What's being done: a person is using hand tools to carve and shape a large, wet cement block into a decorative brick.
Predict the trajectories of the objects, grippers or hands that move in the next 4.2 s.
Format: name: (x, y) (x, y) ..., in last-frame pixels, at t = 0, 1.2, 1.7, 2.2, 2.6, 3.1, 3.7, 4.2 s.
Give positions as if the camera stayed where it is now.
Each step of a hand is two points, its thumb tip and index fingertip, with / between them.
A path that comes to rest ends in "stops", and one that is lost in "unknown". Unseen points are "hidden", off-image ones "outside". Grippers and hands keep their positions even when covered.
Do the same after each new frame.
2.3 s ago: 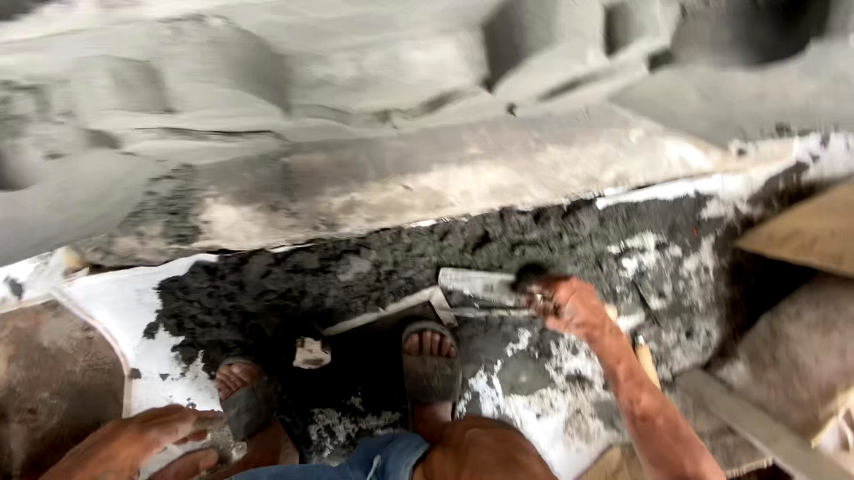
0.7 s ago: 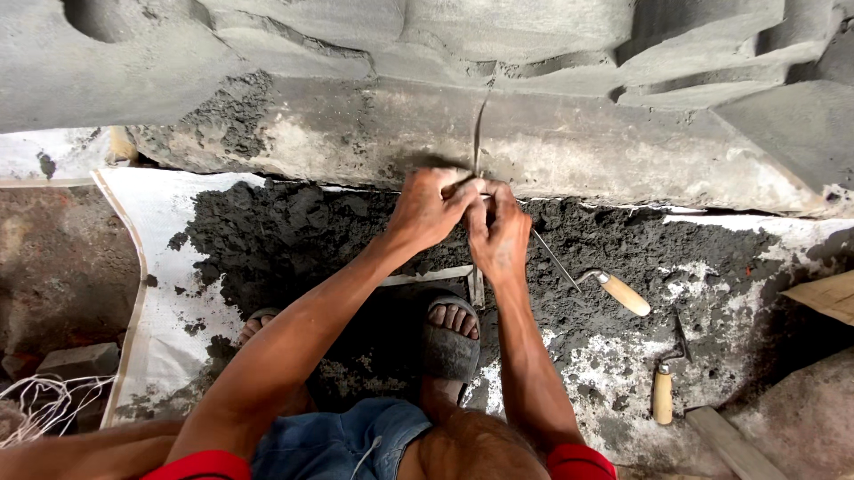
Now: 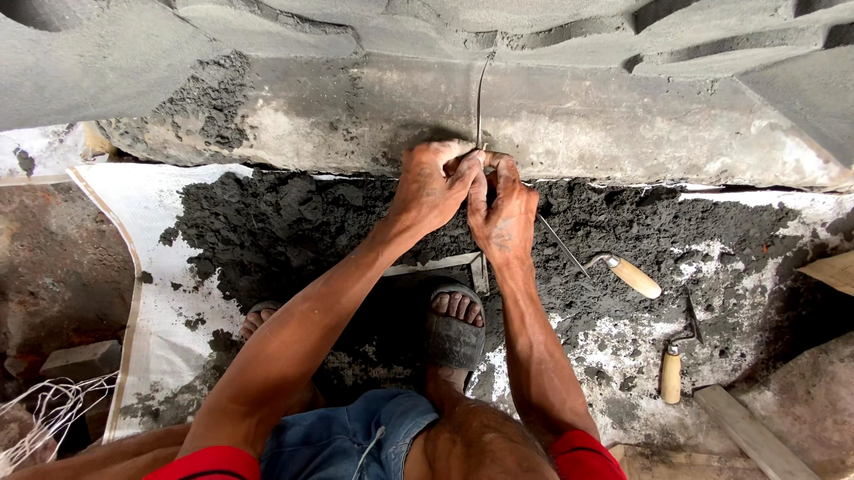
double-ended metal carving knife: (480, 152) (516, 214) (516, 155) (516, 148) (513, 144) (511, 139) (542, 189) (519, 199)
left hand: (487, 149)/(480, 142) (513, 211)/(509, 206) (519, 144)/(514, 131) (516, 140)/(518, 130) (510, 139)/(516, 125) (509, 133)/(511, 123) (513, 204)/(502, 196) (494, 254)/(486, 254)
right hand: (478, 172)/(477, 163) (515, 222)/(518, 219) (514, 165)/(518, 143) (510, 154)/(516, 133) (509, 157)/(516, 130) (511, 147)/(514, 125) (545, 208)/(537, 189) (515, 192)/(506, 199)

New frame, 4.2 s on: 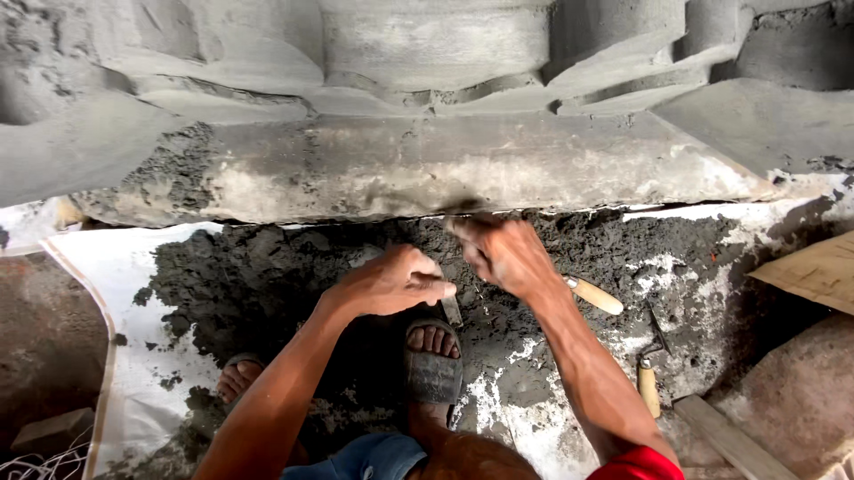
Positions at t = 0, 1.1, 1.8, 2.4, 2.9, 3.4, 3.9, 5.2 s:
double-ended metal carving knife: (463, 232) (424, 289) (428, 183) (426, 173) (423, 172) (421, 171) (431, 202) (437, 170)
left hand: (446, 284)/(442, 284) (432, 192)/(431, 197) (433, 164)/(430, 171) (431, 157)/(428, 158) (428, 153)/(432, 166) (425, 152)/(427, 168) (429, 174)/(412, 176) (438, 149)/(438, 172)
right hand: (457, 226)/(452, 233) (430, 295)/(409, 280) (426, 188)/(430, 172) (426, 180)/(426, 160) (422, 183)/(426, 160) (420, 182)/(415, 164) (433, 208)/(420, 213) (435, 180)/(441, 159)

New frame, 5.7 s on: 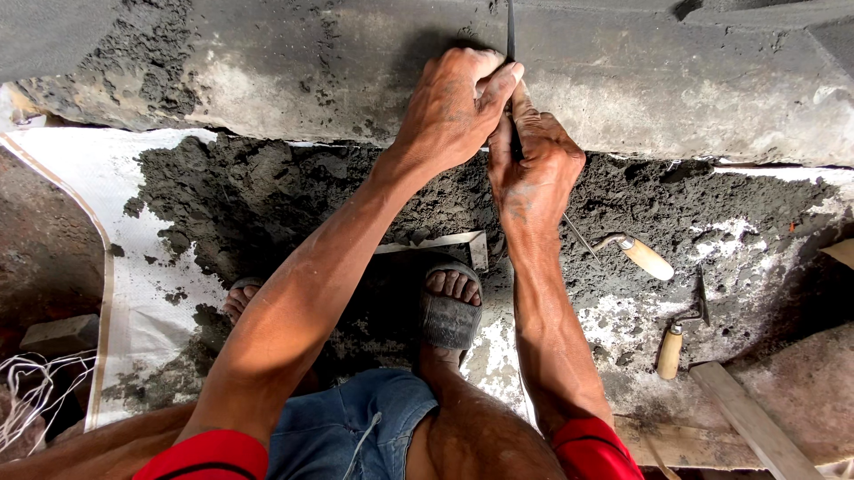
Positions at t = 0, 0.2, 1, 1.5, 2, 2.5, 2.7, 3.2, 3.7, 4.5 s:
double-ended metal carving knife: (511, 96) (513, 95) (520, 93) (537, 91) (607, 180) (739, 85) (676, 44) (635, 32) (649, 177) (490, 109)
left hand: (519, 64)/(473, 100) (517, 70)/(486, 99) (523, 72)/(495, 99) (536, 74)/(505, 77) (550, 246)/(537, 200) (470, 121)/(467, 107) (462, 125)/(468, 106) (459, 121)/(465, 102) (467, 130)/(470, 115) (509, 84)/(500, 71)
right hand: (504, 109)/(517, 79) (507, 110)/(518, 77) (519, 105)/(524, 75) (548, 105)/(547, 110) (574, 187)/(579, 174) (713, 80)/(687, 76) (647, 38)/(618, 95) (605, 15)/(587, 37) (618, 177)/(611, 176) (487, 136)/(496, 102)

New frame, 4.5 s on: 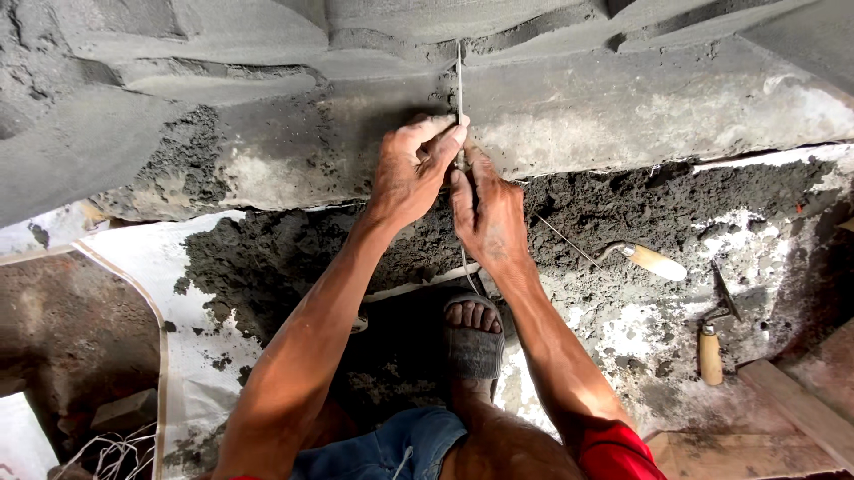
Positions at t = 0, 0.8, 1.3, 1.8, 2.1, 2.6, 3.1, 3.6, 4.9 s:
double-ended metal carving knife: (460, 151) (472, 245) (454, 160) (450, 144) (447, 146) (498, 199) (483, 197) (495, 151) (479, 156)
left hand: (469, 129)/(463, 120) (468, 136)/(469, 133) (465, 133)/(458, 141) (463, 119)/(456, 124) (463, 121)/(450, 116) (478, 194)/(461, 189) (465, 214)/(455, 203) (456, 237)/(446, 230) (477, 185)/(463, 145)
right hand: (461, 173)/(465, 144) (472, 253)/(470, 224) (453, 184)/(451, 156) (452, 171)/(452, 136) (447, 166)/(440, 145) (500, 209)/(495, 207) (493, 189)/(491, 175) (484, 163)/(487, 143) (466, 156)/(471, 135)

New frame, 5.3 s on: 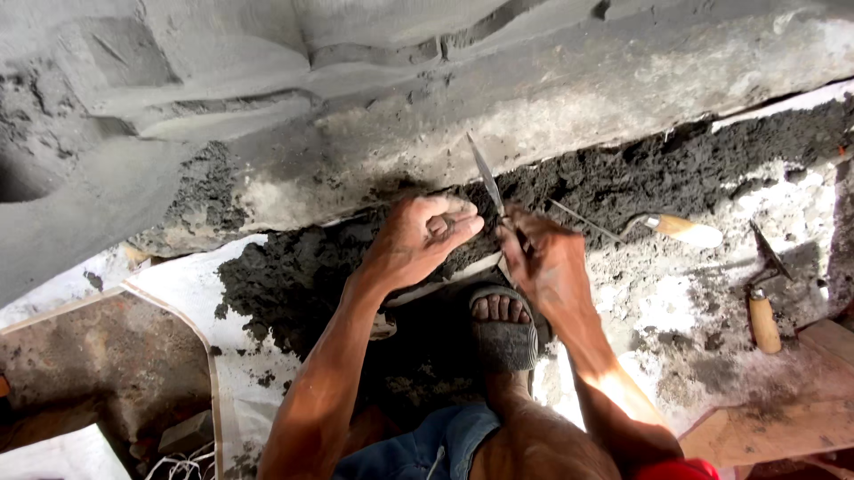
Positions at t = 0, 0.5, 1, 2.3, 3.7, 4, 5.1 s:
double-ended metal carving knife: (506, 223) (488, 233) (440, 174) (501, 167) (486, 158) (494, 213) (509, 218)
left hand: (476, 225)/(471, 206) (457, 205)/(448, 207) (449, 153)/(441, 141) (442, 227)/(437, 221) (496, 190)/(477, 148) (479, 219)/(472, 173) (395, 224)/(353, 183)
right hand: (498, 223)/(504, 227) (474, 243)/(474, 240) (439, 171)/(435, 160) (470, 191)/(471, 188) (476, 159)/(484, 138) (492, 209)/(495, 204) (535, 230)/(521, 222)

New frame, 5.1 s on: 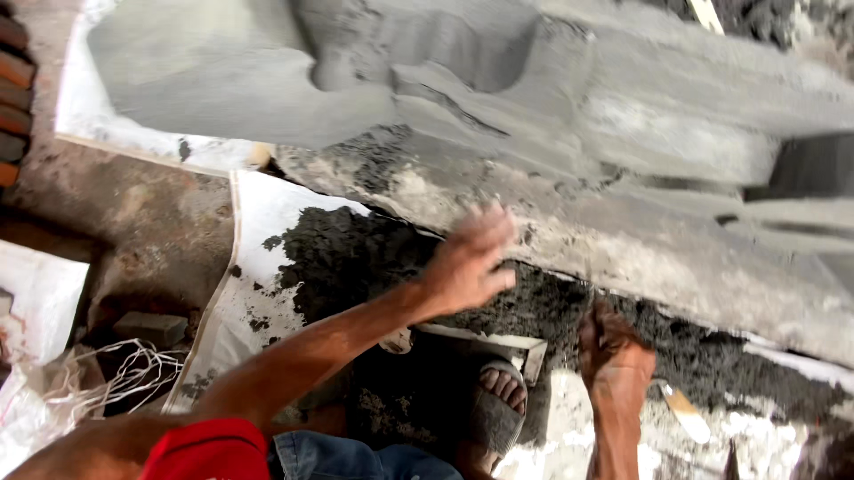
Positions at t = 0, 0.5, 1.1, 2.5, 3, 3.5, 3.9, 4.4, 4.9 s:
double-ended metal carving knife: (591, 313) (424, 304) (359, 149) (348, 147) (342, 154) (332, 154) (336, 149) (331, 140) (331, 139)
left hand: (513, 263)/(504, 216) (414, 260)/(429, 268) (362, 151)/(387, 165) (352, 137)/(359, 143) (374, 152)/(375, 153) (347, 158)/(349, 160) (354, 146)/(362, 159) (359, 138)/(361, 148) (337, 133)/(347, 154)
right hand: (606, 334)/(601, 321) (432, 329)/(434, 289) (378, 165)/(359, 136) (362, 167)/(349, 135) (350, 178)/(327, 154) (345, 173)/(326, 146) (350, 177)/(332, 146) (345, 164)/(324, 138) (348, 164)/(334, 133)

